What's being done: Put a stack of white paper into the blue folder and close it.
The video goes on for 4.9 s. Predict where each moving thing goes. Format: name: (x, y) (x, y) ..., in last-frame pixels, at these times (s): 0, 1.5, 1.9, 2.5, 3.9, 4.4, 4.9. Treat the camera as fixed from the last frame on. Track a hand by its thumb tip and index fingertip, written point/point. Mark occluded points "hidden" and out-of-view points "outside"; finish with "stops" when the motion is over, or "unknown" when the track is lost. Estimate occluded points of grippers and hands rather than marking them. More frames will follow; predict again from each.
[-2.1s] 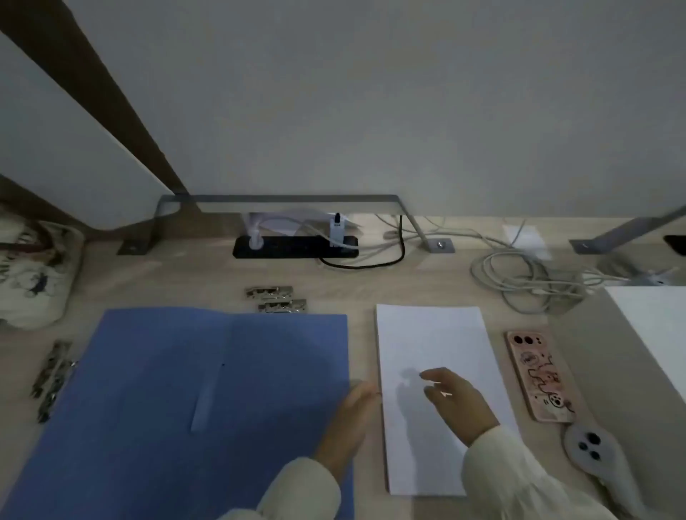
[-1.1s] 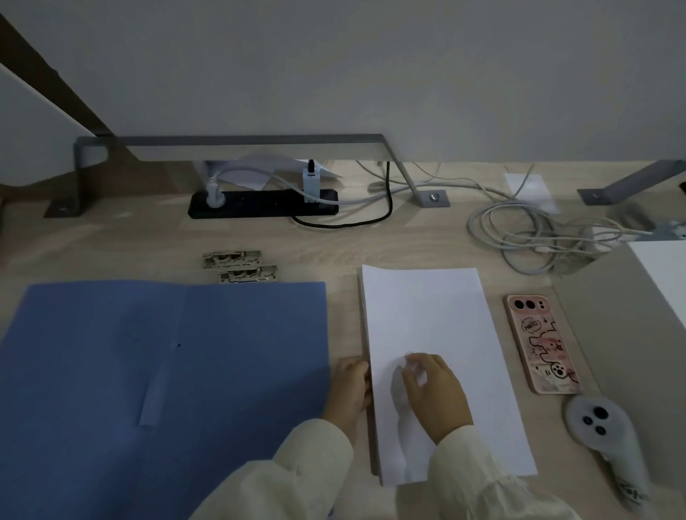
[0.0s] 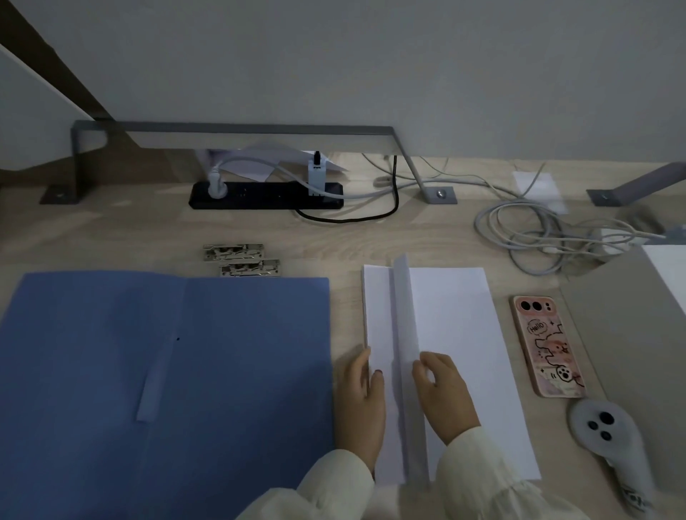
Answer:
blue folder: (163, 393) (163, 393) (163, 393) hidden hidden (257, 397) (136, 398)
thin stack of white paper: (456, 370) (425, 361) hidden hidden hidden hidden (179, 431)
left hand: (380, 366)/(377, 342) (366, 377)/(368, 356) unknown
right hand: (416, 359)/(410, 357) (469, 386)/(483, 358) unknown

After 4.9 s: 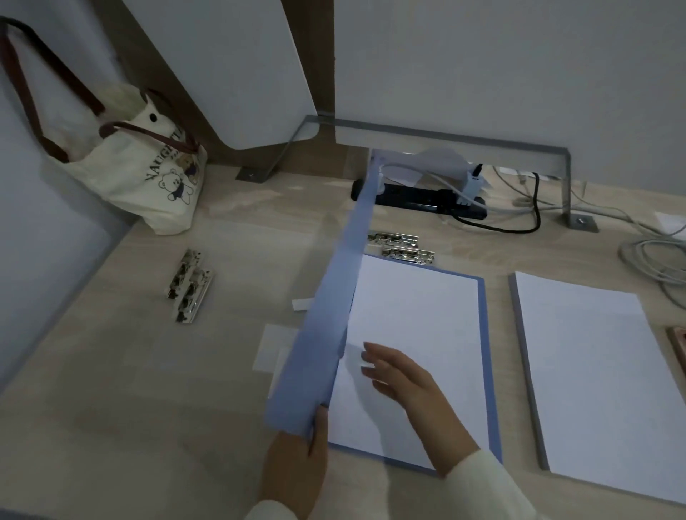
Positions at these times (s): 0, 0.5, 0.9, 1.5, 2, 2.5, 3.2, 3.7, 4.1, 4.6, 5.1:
blue folder: (334, 338) (325, 329) (324, 330) (327, 332) (326, 335) (400, 363) (415, 360) (416, 358) (415, 364) (414, 365) (426, 393)
thin stack of white paper: (413, 359) (418, 356) (412, 355) (413, 362) (411, 360) (453, 372) hidden hidden hidden hidden hidden
white label strip: (301, 305) (301, 305) (301, 305) (301, 305) (301, 305) (301, 305) (301, 305) (301, 305) (301, 305) (301, 305) (308, 342)
left hand: (327, 411)/(331, 418) (315, 406)/(309, 381) (321, 408)/(310, 394) (321, 412)/(308, 393) (320, 412)/(305, 392) (378, 434)/(370, 369) (363, 400)/(363, 383) (354, 319)/(365, 336) (355, 324)/(358, 341) (329, 326)/(329, 359) (336, 346)/(296, 345)
right hand: (369, 358)/(354, 347) (353, 369)/(338, 338) (362, 362)/(355, 336) (487, 381)/(484, 356) (477, 374)/(477, 349) (506, 372)/(491, 360) (436, 405)/(439, 362) (437, 403)/(439, 359) (481, 386)/(498, 357) (479, 378)/(484, 348) (498, 418)/(499, 383)

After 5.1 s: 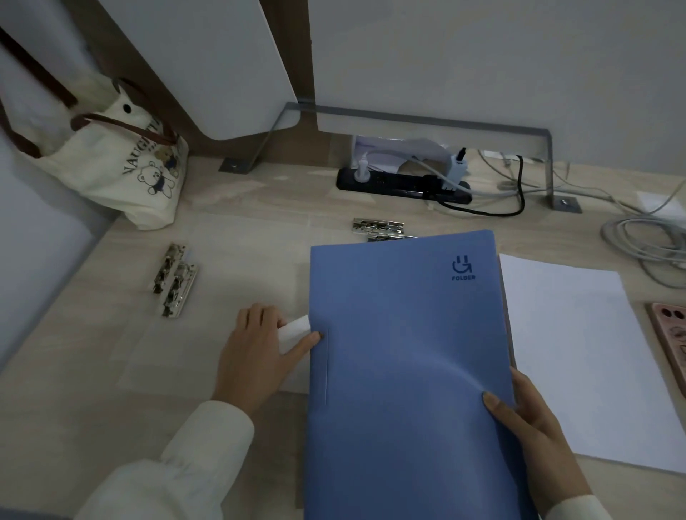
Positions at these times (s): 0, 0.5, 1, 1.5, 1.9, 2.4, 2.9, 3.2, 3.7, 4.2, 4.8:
blue folder: (409, 375) (405, 379) (404, 396) (428, 388) (569, 357) (582, 366) (619, 344) (428, 334) (382, 324) (378, 319) (379, 317)
transparent folders with metal clips: (241, 289) (241, 289) (241, 289) (241, 289) (241, 289) (317, 312) (319, 299) (311, 297) (306, 302) (313, 308) (315, 308)
white label strip: (294, 330) (302, 335) (315, 373) (350, 335) (487, 284) (507, 290) (527, 275) (422, 285) (314, 296) stops
left hand: (321, 333)/(282, 334) (318, 329)/(315, 345) (337, 353)/(346, 355) (367, 342)/(379, 342) (418, 412)/(376, 360) (360, 375)/(379, 346) (344, 393)/(371, 344) (340, 374)/(373, 311) (341, 435)/(377, 354) (350, 419)/(373, 373) (394, 440)/(368, 400)
right hand: (479, 395)/(479, 362) (473, 398)/(478, 365) (475, 404)/(479, 374) (525, 478)/(504, 415) (619, 442)/(632, 418) (637, 455)/(646, 424) (677, 390)/(677, 377) (483, 366)/(485, 343) (440, 384)/(437, 363) (459, 374)/(462, 360) (543, 398)/(524, 387)

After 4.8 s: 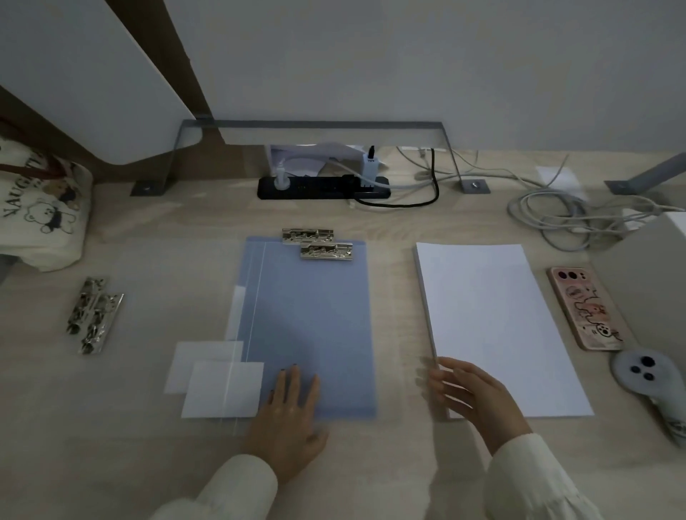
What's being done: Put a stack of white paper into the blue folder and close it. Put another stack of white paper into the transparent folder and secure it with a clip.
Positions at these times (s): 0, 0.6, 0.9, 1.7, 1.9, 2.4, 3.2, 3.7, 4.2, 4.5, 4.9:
thin stack of white paper: hidden hidden hidden hidden hidden (510, 322) (518, 321) (505, 320) (505, 325) (509, 320) (435, 309)
thick stack of white paper: (493, 324) (493, 324) (493, 324) (501, 327) (501, 329) (435, 328) (508, 316) stops
left hand: (325, 440)/(304, 405) (440, 342)/(445, 322) (437, 341)/(438, 338) (459, 329)/(461, 315) (459, 331)/(460, 314) (453, 333)/(447, 316) (471, 333)/(446, 304) (455, 328)/(445, 317) (452, 333)/(439, 319) (454, 324)/(457, 326) (372, 313)/(379, 309)
right hand: (454, 374)/(436, 367) (480, 338)/(466, 326) (477, 341)/(463, 330) (459, 321)/(458, 318) (460, 321)/(457, 320) (466, 324)/(460, 329) (478, 326)/(484, 340) (472, 335)/(464, 337) (497, 349)/(483, 339) (501, 349)/(490, 335) (490, 314)/(482, 312)

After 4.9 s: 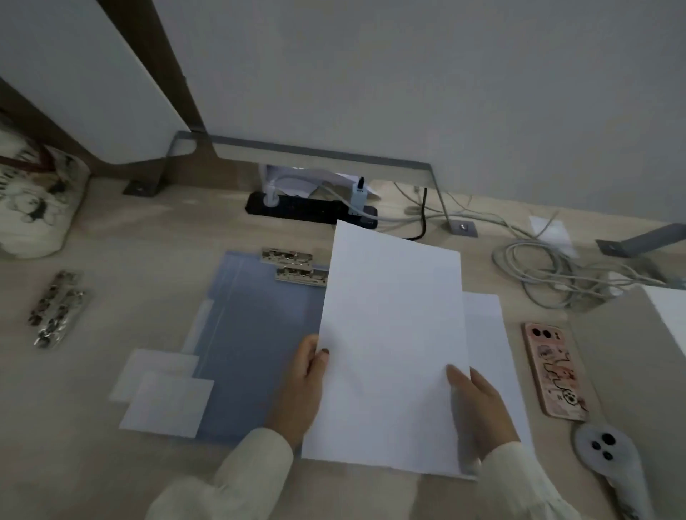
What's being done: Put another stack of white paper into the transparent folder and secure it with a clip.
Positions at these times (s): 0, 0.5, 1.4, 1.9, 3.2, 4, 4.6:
thin stack of white paper: (391, 354) (275, 384) (266, 383) (269, 371) (275, 370) (282, 364) (283, 357)
left hand: (325, 350)/(335, 346) (209, 385)/(213, 379) (214, 354)/(198, 371) (215, 352)/(202, 369) (214, 352)/(204, 369) (220, 353)/(215, 366) (220, 337)/(211, 347)
right hand: (447, 367)/(441, 363) (320, 410)/(317, 398) (324, 367)/(338, 344) (286, 284)/(284, 257) (353, 308)/(358, 295) (338, 347)/(332, 358) (345, 332)/(338, 346)

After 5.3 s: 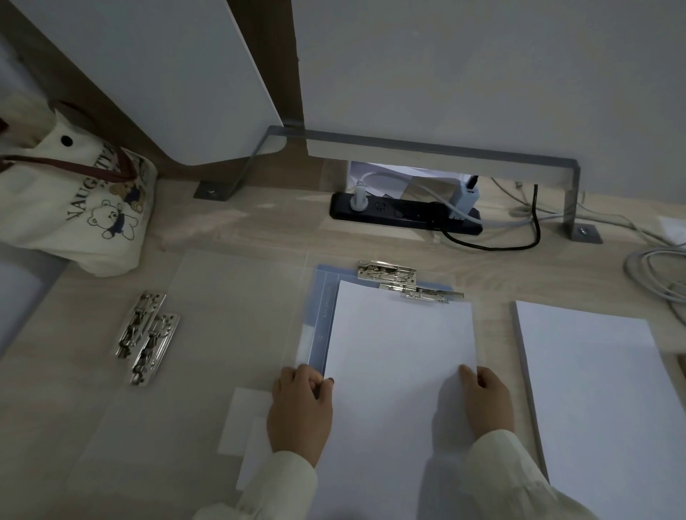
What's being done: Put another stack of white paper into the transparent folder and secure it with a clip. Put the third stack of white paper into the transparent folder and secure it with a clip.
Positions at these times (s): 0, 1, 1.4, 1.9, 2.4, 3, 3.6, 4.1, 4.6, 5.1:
thick stack of white paper: (606, 407) (606, 407) (606, 407) (606, 407) (606, 407) (606, 407) (606, 407) (622, 424) (619, 423) (615, 425)
left hand: (326, 372)/(321, 386) (365, 391)/(347, 352) (364, 392)/(348, 352) (365, 394)/(349, 355) (362, 388)/(346, 354) (492, 436)/(479, 393) (551, 411)/(567, 427) (595, 426)/(619, 419) (614, 426)/(580, 410) (592, 424)/(556, 392)
right hand: (463, 366)/(459, 386) (450, 296)/(454, 283) (419, 306)/(403, 268) (381, 302)/(386, 292) (395, 329)/(405, 298) (575, 436)/(563, 411) (575, 424)/(563, 399) (586, 412)/(579, 410) (599, 413)/(585, 415) (598, 417)/(579, 409)

